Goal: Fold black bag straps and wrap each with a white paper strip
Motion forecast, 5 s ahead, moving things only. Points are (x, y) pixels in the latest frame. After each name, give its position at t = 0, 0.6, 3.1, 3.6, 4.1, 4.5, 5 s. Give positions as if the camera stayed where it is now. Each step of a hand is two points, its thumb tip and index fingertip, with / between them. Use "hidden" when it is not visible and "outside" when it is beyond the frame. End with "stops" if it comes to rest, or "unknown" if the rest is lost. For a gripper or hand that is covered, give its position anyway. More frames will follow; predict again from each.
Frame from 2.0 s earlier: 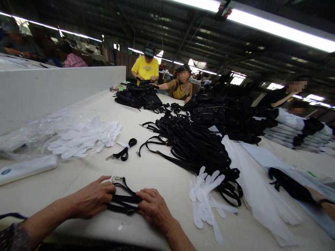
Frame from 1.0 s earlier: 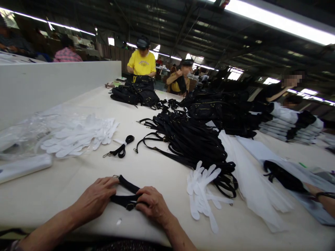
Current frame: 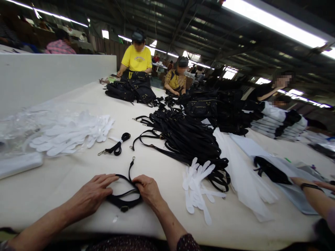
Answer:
black bag strap with metal clasps: (125, 194) (117, 192) hidden (120, 183) (124, 185) (128, 186) (127, 188)
white paper strip: hidden hidden (204, 185) (169, 169) (159, 179) (137, 192) (137, 196)
right hand: (138, 184)/(132, 181) (119, 200)/(123, 188) (204, 184)/(201, 181) (169, 177)/(168, 175) (156, 171)/(154, 174) (132, 179)/(129, 188) (131, 187)/(129, 191)

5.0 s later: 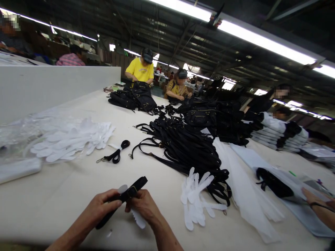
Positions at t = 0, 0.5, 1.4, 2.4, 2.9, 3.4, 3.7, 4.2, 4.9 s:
black bag strap with metal clasps: (122, 199) (120, 201) (118, 198) (118, 201) (118, 201) (117, 203) stops
white paper strip: (132, 208) (122, 208) (123, 193) (123, 195) (122, 195) (122, 198) (122, 198) (122, 200) (119, 202)
left hand: (120, 199)/(124, 194) (112, 204)/(120, 197) (114, 201)/(119, 188) (114, 203)/(120, 188) (114, 203)/(120, 188) (114, 204)/(121, 189) (113, 205)/(122, 189) (113, 206)/(121, 192) (114, 204)/(118, 193)
right hand: (126, 198)/(124, 203) (128, 214)/(117, 211) (128, 192)/(124, 188) (125, 196)/(124, 186) (125, 199)/(123, 188) (125, 198)/(122, 186) (125, 197)/(122, 183) (125, 193)/(118, 191) (125, 194)/(122, 195)

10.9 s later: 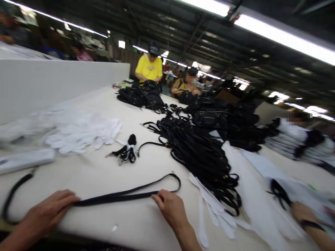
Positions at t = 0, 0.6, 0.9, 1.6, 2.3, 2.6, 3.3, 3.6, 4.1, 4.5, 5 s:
black bag strap with metal clasps: (113, 197) (141, 197) (142, 209) (146, 212) (138, 198) (133, 200) (130, 196) (128, 196) (124, 198) (127, 199) (132, 208)
right hand: (157, 192)/(159, 198) (145, 188)/(144, 188) (159, 205)/(155, 207) (171, 209)/(165, 210) (127, 201)/(122, 199) (129, 197)/(125, 198) (133, 194)/(129, 194) (132, 195)/(128, 195) (153, 194)/(151, 190) (156, 207)/(156, 209) (147, 194)/(151, 192)

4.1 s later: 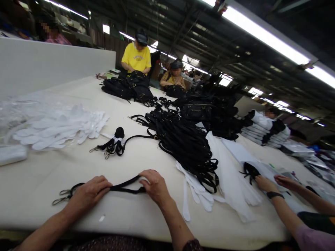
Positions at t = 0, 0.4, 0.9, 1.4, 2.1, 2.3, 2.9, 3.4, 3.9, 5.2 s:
black bag strap with metal clasps: (111, 188) (115, 189) (120, 197) (108, 193) (112, 191) (110, 192) (114, 190) (110, 190) (112, 191) (110, 194)
left hand: (109, 187)/(112, 186) (109, 189)/(115, 186) (116, 199)/(125, 197) (104, 202)/(111, 202) (108, 194)/(111, 195) (105, 193)/(116, 180) (108, 195)/(116, 180) (108, 182)/(110, 184) (105, 186)/(111, 183) (104, 194)/(109, 191)
right hand: (140, 181)/(138, 178) (143, 193)/(144, 194) (135, 182)/(139, 180) (122, 187)/(119, 187) (116, 199)/(117, 188) (118, 196)/(119, 192) (122, 192)/(119, 183) (124, 189)/(120, 182) (124, 189)/(120, 184) (159, 192)/(153, 188)

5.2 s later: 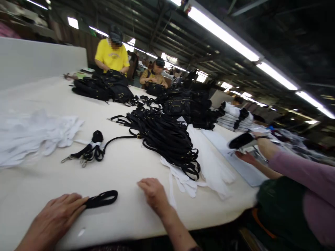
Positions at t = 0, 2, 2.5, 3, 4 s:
black bag strap with metal clasps: (89, 203) hidden hidden (87, 188) (86, 192)
white paper strip: hidden (167, 190) (170, 191) (154, 170) (90, 200)
right hand: (143, 188)/(137, 185) (177, 188)/(170, 185) (164, 179)/(160, 181) (154, 167)/(152, 169) (100, 201)/(88, 201)

